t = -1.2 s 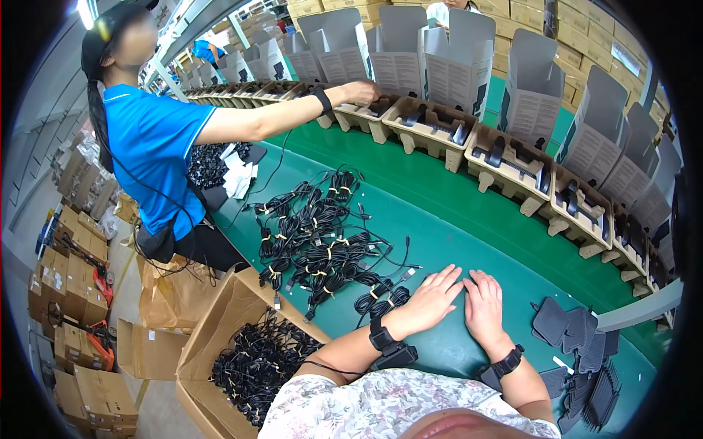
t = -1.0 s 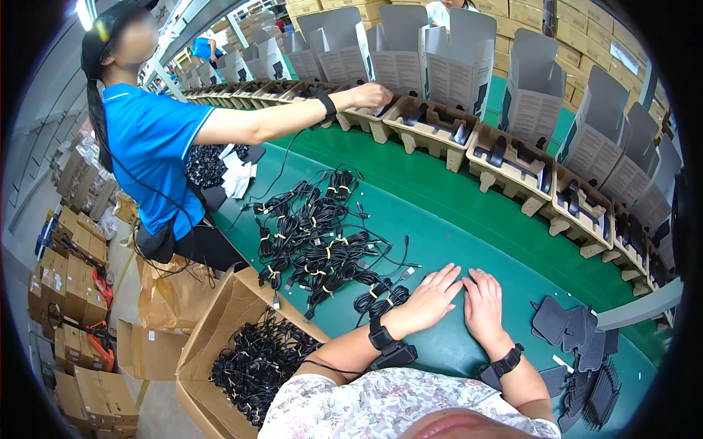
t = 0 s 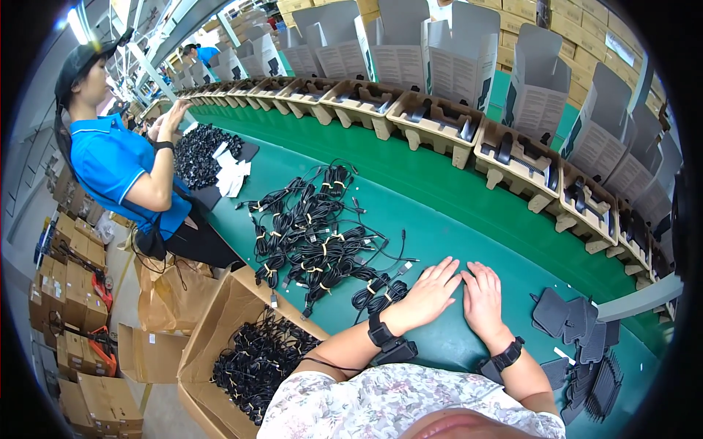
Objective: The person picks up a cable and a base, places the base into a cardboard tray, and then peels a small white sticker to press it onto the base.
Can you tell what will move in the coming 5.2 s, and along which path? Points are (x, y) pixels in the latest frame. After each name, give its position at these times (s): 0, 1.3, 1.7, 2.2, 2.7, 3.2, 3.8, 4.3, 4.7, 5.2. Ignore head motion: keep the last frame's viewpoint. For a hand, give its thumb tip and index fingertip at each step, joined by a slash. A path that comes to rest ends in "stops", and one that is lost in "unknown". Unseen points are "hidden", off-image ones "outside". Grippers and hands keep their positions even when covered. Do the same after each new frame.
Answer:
black square base plate: (549, 312) (549, 312) (523, 283) (578, 181) (593, 197) (593, 192) (584, 187) stops
black square base plate: hidden hidden hidden (541, 235) (541, 235) (541, 235) (541, 235) (542, 229) (529, 138) (545, 159)
right hand: (467, 288)/(465, 273) (495, 281)/(507, 251) (522, 280)/(537, 258) (582, 174)/(588, 171) (596, 179)/(594, 173) (594, 194)/(590, 195) (551, 219)/(559, 211) (534, 244)/(542, 225) (544, 131)/(544, 132) (543, 157)/(552, 150)

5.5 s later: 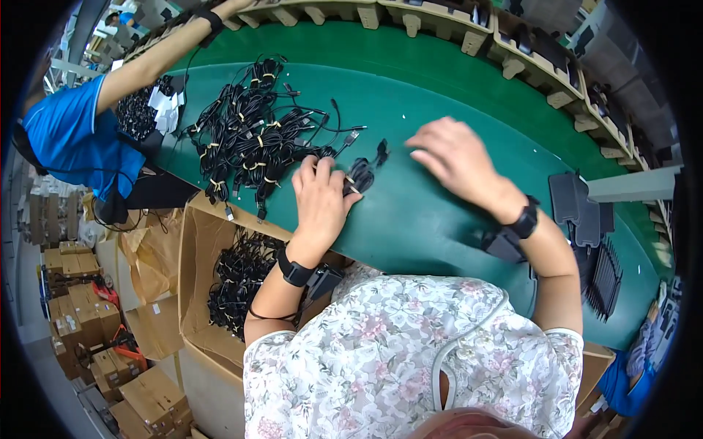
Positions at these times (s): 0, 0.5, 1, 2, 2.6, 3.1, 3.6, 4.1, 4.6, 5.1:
black square base plate: (554, 56) (540, 44) stops
black square base plate: (564, 198) (564, 198) (564, 198) (564, 198) (564, 198) (564, 198) (564, 198) (526, 169) (504, 167) (499, 167)
bundled black USB cable: (358, 177) (436, 97) (508, 194) (576, 92) (582, 98) (585, 96) hidden hidden hidden hidden
bundled black USB cable: (350, 155) (350, 155) (350, 155) hidden hidden hidden hidden (300, 186) (355, 182) (471, 112)
left hand: (354, 192)/(346, 176) (408, 136)/(408, 118) (480, 186)/(483, 203) (365, 164)/(375, 158) (364, 175)/(376, 169) (360, 174)/(370, 169) (357, 168)/(366, 162) (302, 197)/(294, 181) (353, 203)/(346, 185) (439, 147)/(442, 140)
right hand: (420, 157)/(418, 143) (426, 124)/(418, 113) (478, 204)/(490, 164) (575, 80)/(582, 83) (580, 93)/(587, 96) (585, 94)/(592, 96) (584, 82)/(589, 88) (515, 192)/(537, 157) (500, 193)/(502, 152) (473, 136)/(478, 122)

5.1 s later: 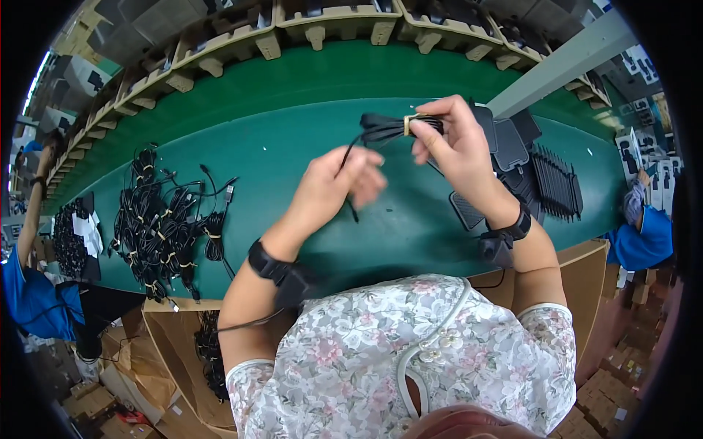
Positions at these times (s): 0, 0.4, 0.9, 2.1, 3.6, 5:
black square base plate: (443, 162) (439, 163) (434, 165) (434, 165) (400, 155) outside
bundled black USB cable: (402, 126) (383, 150) (412, 103) (447, 21) hidden hidden
left hand: (373, 161)/(375, 150) (397, 159)/(402, 164) (382, 167)/(376, 144) (310, 186)/(302, 165) (295, 172)/(299, 161) (231, 249)/(209, 237)
right hand: (408, 137)/(409, 120) (402, 157)/(401, 133) (434, 123)/(424, 98) (435, 19)/(444, 19) (408, 183)/(413, 140) outside

